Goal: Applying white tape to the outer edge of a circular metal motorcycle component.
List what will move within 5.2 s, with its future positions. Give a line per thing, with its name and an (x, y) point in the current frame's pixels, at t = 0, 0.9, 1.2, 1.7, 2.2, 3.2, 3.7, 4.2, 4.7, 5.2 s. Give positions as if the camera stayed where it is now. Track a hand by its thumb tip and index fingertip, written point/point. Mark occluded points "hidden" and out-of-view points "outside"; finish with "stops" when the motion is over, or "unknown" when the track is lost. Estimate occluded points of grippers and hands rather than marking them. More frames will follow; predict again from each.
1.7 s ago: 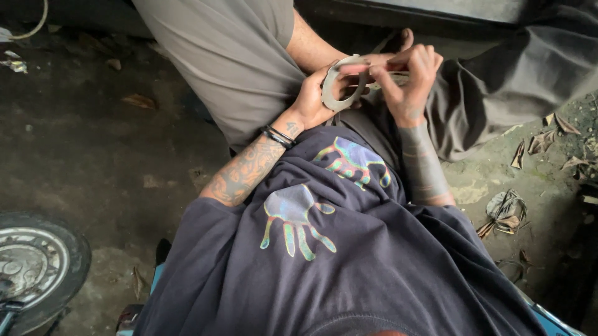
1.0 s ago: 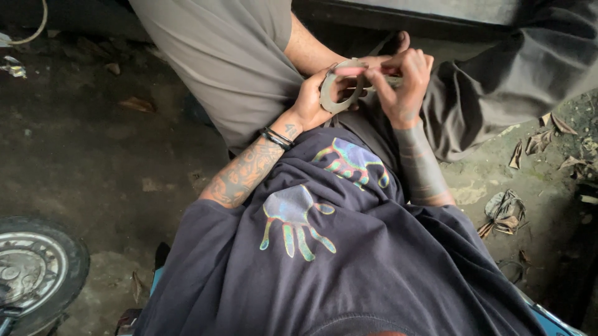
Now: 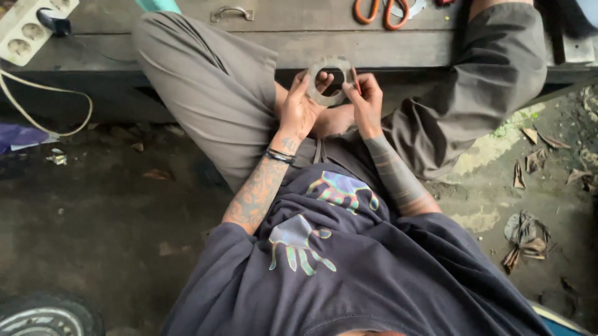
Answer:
flat metal ring: (331, 81) (323, 94) (322, 95) stops
pink-red toothbrush: (357, 84) (360, 76) (347, 88) (338, 83) (342, 80) (345, 78) (336, 90) (343, 81) (339, 85) (342, 81)
left hand: (306, 76)/(309, 73) (301, 91)/(332, 66) (302, 88)/(328, 67) (303, 88)/(328, 66) (300, 85)/(325, 65) (299, 88)/(326, 74) (301, 87)/(330, 70) stops
right hand: (343, 86)/(349, 87) (352, 79)/(360, 71) (337, 94)/(346, 85) (336, 88)/(347, 86) (341, 83)/(354, 86) (343, 81)/(357, 82) (333, 93)/(348, 91) (342, 85)/(356, 84) (337, 89)/(352, 87) (344, 85)/(356, 83)

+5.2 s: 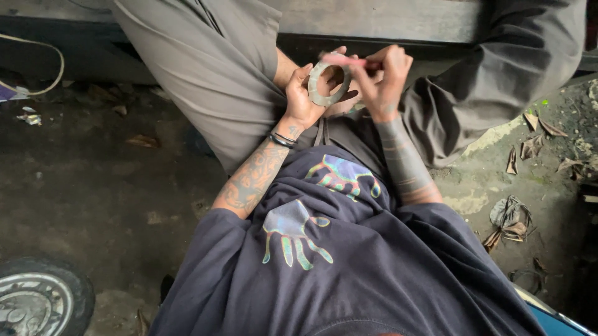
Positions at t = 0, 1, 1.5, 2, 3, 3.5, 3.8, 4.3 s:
right hand: (356, 67)/(370, 66) (352, 65)/(369, 65) (352, 67)/(367, 67) (356, 63)/(369, 65) (359, 62)/(373, 64) (343, 75)/(360, 72) (346, 74)/(361, 71) (356, 62)/(372, 66)

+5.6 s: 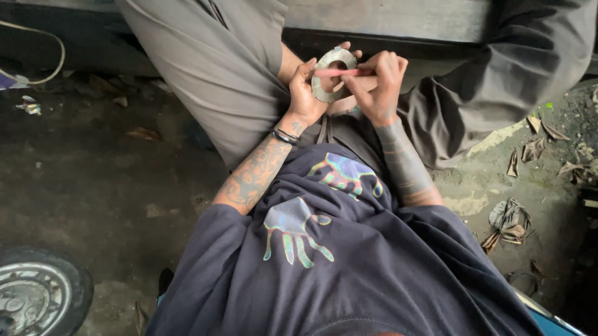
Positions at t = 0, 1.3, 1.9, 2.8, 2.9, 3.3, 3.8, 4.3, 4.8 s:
pink-red toothbrush: (348, 73) (351, 68) (364, 55) (351, 70) (360, 58) (362, 57) (347, 73) (360, 58) (343, 77)
right hand: (343, 77)/(361, 73) (349, 71)/(364, 69) (362, 59)/(378, 60) (347, 73)/(363, 71) (359, 62)/(373, 61) (361, 60)/(375, 61) (341, 78)/(359, 73) (360, 63)/(373, 62) (339, 79)/(358, 75)

